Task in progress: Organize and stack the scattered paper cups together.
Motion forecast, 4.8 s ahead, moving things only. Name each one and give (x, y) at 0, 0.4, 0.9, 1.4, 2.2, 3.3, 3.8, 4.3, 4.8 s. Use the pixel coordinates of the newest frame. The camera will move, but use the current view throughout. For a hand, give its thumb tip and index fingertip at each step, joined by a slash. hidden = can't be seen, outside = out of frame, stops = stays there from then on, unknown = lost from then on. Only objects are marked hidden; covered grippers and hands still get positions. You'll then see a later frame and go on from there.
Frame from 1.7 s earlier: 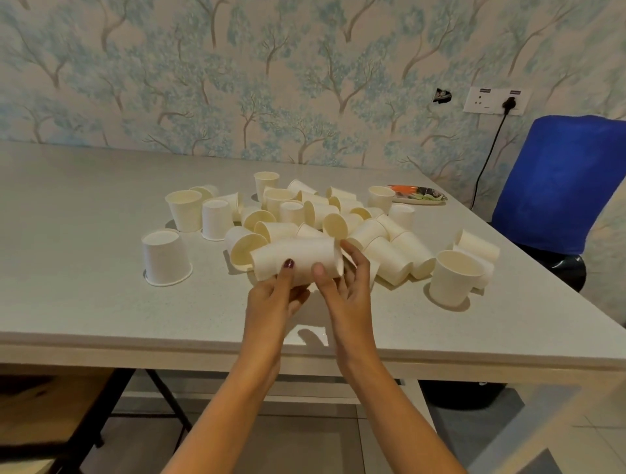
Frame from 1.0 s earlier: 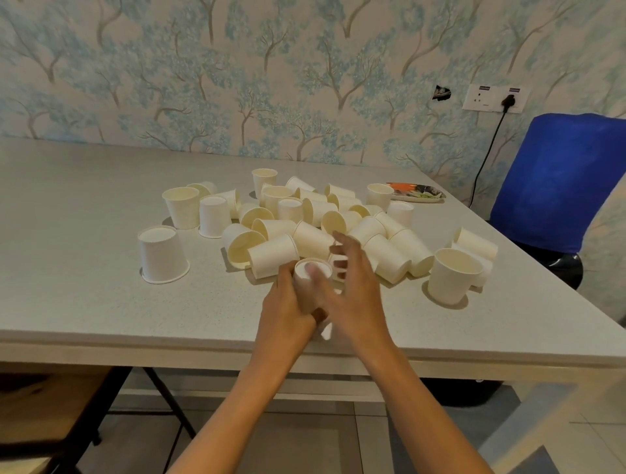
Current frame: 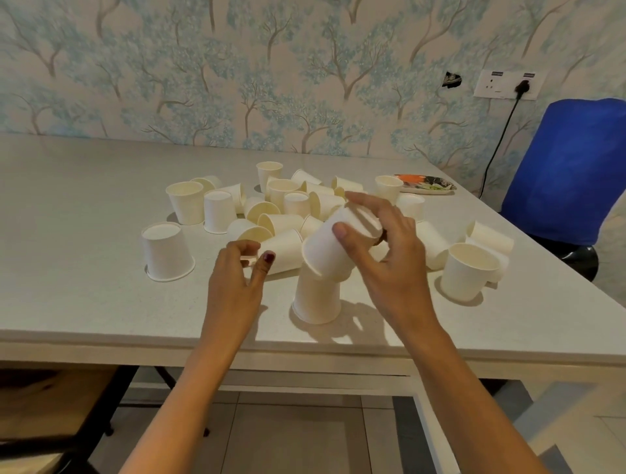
white paper cup: (337, 242) (317, 273) (318, 284) (321, 294) hidden hidden hidden hidden hidden
white paper cup: (281, 252) (279, 250) (275, 232) (333, 236) (335, 276) (326, 286) hidden hidden hidden
white paper cup: (468, 272) (468, 272) (468, 272) (468, 272) (471, 263) (341, 237) (326, 270) stops
white paper cup: (497, 263) (497, 263) (497, 263) (497, 263) (497, 263) (497, 263) (497, 263) (467, 251) (466, 253)
stack of white paper cups: hidden hidden (318, 288) (321, 294) (332, 285) (325, 289) (326, 281) stops
left hand: (270, 252)/(259, 242) (281, 259)/(259, 234) (273, 241)/(250, 220) (327, 233)/(309, 184) (352, 273)/(333, 229) (344, 303)/(307, 238) (335, 294)/(315, 251) stops
right hand: (342, 222)/(350, 193) (299, 259)/(320, 225) (307, 289)/(334, 255) (386, 265)/(403, 246) (445, 263)/(510, 244) (329, 232)/(364, 202) (304, 275)/(339, 240) (457, 261)/(475, 220) (446, 266)/(480, 235)

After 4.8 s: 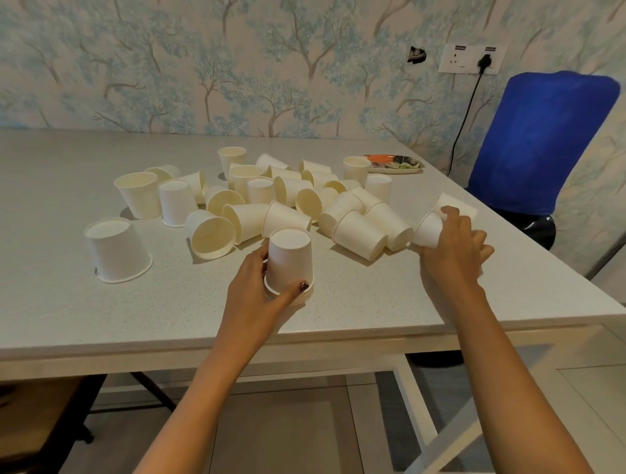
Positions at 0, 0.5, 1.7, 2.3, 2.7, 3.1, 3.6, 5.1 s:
white paper cup: (431, 231) (367, 199) (287, 252) (286, 260) hidden hidden hidden hidden
white paper cup: (360, 236) (360, 236) (336, 252) (303, 210) (286, 241) (288, 247) (288, 247) hidden
white paper cup: (209, 235) (209, 235) (209, 235) (209, 235) (209, 235) (207, 225) (210, 229) (291, 240)
white paper cup: (390, 227) (390, 227) (390, 227) (390, 227) (390, 227) (390, 227) (390, 227) (387, 200)
stack of white paper cups: (290, 266) (290, 265) (288, 261) (288, 267) (286, 273) (288, 257) (289, 255) (291, 252)
left hand: (305, 282)/(277, 242) (306, 282)/(278, 240) (305, 279)/(275, 240) (304, 278)/(274, 240) (280, 282)/(279, 236) (217, 216)/(196, 206) (221, 206)/(174, 224) (316, 259)/(282, 226)
right hand: (414, 245)/(445, 211) (366, 193)/(394, 150) (332, 267)/(341, 232) (315, 189)/(328, 144) (276, 230)/(287, 190) (265, 265)/(312, 216) (266, 270)/(305, 231) (379, 213)/(412, 194)

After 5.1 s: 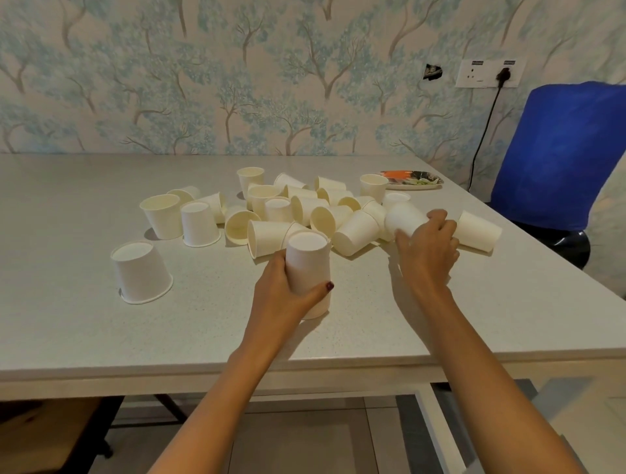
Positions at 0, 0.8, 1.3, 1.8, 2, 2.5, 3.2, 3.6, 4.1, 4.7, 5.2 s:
white paper cup: (406, 222) (291, 257) (293, 262) (294, 260) (296, 263) hidden hidden hidden hidden hidden hidden
white paper cup: (142, 272) (142, 272) (139, 263) (193, 236) (248, 227) (300, 252) stops
white paper cup: (355, 233) (355, 233) (355, 233) (355, 233) (355, 233) (355, 233) (347, 238) (357, 199) (239, 243) (196, 280) (195, 270)
left hand: (333, 282)/(299, 248) (181, 261)/(138, 239) (177, 255)/(107, 248) (224, 233)/(182, 214) (277, 225)/(242, 199) (325, 260)/(299, 227) (322, 284)/(294, 249) (321, 285)/(296, 256) (324, 283)/(295, 254) (227, 261)/(176, 243) (224, 254)/(172, 245)
right hand: (398, 232)/(432, 213) (285, 234)/(301, 192) (279, 282)/(316, 248) (282, 289)/(317, 258) (283, 288)/(316, 261) (294, 293)/(315, 263) (351, 249)/(341, 213) (346, 213)/(375, 178) (299, 216)/(315, 177) (297, 223)/(320, 201) (284, 280)/(318, 240)

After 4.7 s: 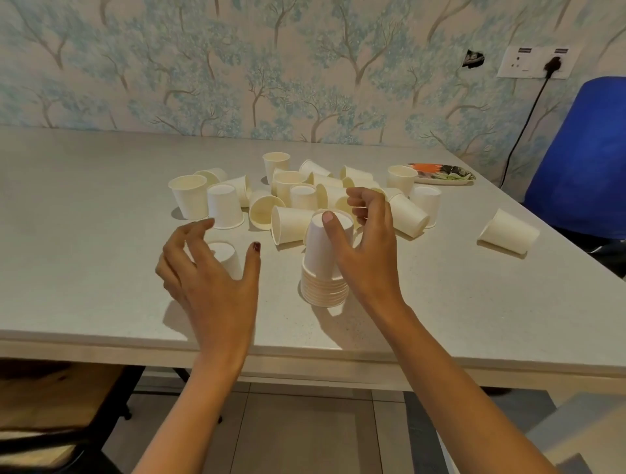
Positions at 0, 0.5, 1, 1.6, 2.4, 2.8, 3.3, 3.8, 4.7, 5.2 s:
white paper cup: (222, 261) (221, 252) (301, 180) (331, 235) (328, 238) (327, 255) hidden hidden hidden hidden
white paper cup: hidden hidden hidden hidden (374, 176) (330, 215) (328, 233) (331, 234) (329, 243) hidden
white paper cup: (509, 233) (509, 233) (509, 233) (509, 233) (509, 233) (509, 233) (509, 233) (510, 222) (348, 188) (330, 229)
left hand: (253, 245)/(205, 223) (250, 238)/(200, 225) (331, 170)/(283, 141) (356, 244)/(322, 211) (349, 277)/(320, 240) (349, 276)/(321, 240) (348, 281)/(323, 241) (352, 281)/(325, 241) (351, 278)/(323, 241) (287, 270)/(290, 223)
right hand: (326, 212)/(350, 190) (309, 268)/(345, 230) (309, 290)/(341, 252) (362, 260)/(363, 235) (406, 154)/(401, 132) (329, 177)/(323, 157) (409, 182)/(399, 170) (483, 245)/(510, 210) (330, 182)/(368, 152) (370, 181)/(374, 176)

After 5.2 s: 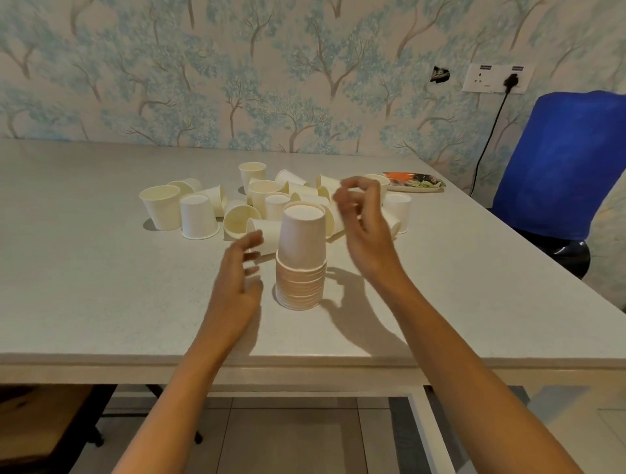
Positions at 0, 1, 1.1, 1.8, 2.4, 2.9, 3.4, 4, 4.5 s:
white paper cup: (263, 236) (233, 188) (228, 166) (302, 199) (299, 229) (300, 227) (300, 227) hidden hidden
white paper cup: (390, 223) (368, 169) (347, 168) (307, 245) hidden hidden hidden hidden hidden
white paper cup: (334, 221) (334, 221) (334, 221) (334, 221) (334, 221) (334, 223) (352, 162) (298, 208) (298, 223)
white paper cup: (397, 211) (397, 211) (397, 211) (397, 211) (397, 211) (397, 211) (397, 211) (397, 211) (394, 198)
left hand: (259, 278)/(261, 231) (251, 192)/(215, 177) (243, 167)/(213, 160) (322, 213)/(285, 176) (322, 259)/(292, 224) (321, 271)/(293, 229) (321, 271)/(294, 231) (323, 267)/(295, 232) (320, 272)/(294, 232)
right hand: (336, 189)/(342, 184) (381, 156)/(400, 154) (357, 147)/(372, 138) (291, 249)/(326, 210) (334, 232)/(347, 205) (329, 243)/(330, 205) (354, 173)/(382, 157) (282, 192)/(291, 141) (353, 172)/(364, 158)

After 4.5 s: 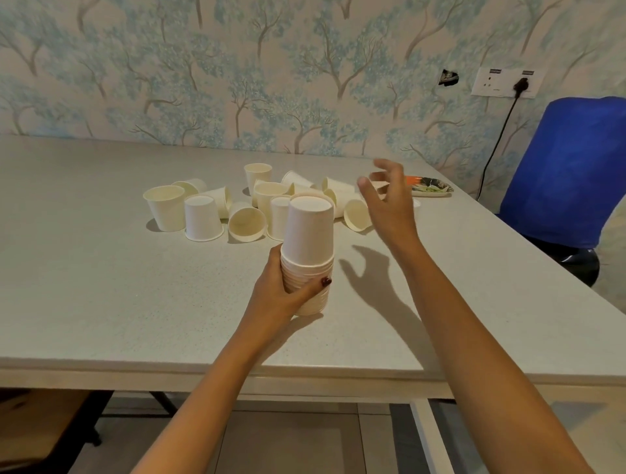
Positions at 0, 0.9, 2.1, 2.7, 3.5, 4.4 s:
white paper cup: (404, 205) (400, 189) (309, 223) (309, 223) (309, 235) hidden
white paper cup: (359, 215) (359, 215) (359, 215) (357, 210) hidden (282, 210)
stack of white paper cups: (307, 255) (308, 255) (308, 252) (308, 253) (308, 258) (316, 242)
right hand: (363, 176)/(374, 162) (394, 179)/(423, 174) (366, 188)/(356, 174) (358, 231)/(360, 200) (330, 148)/(324, 124) (358, 182)/(354, 173)

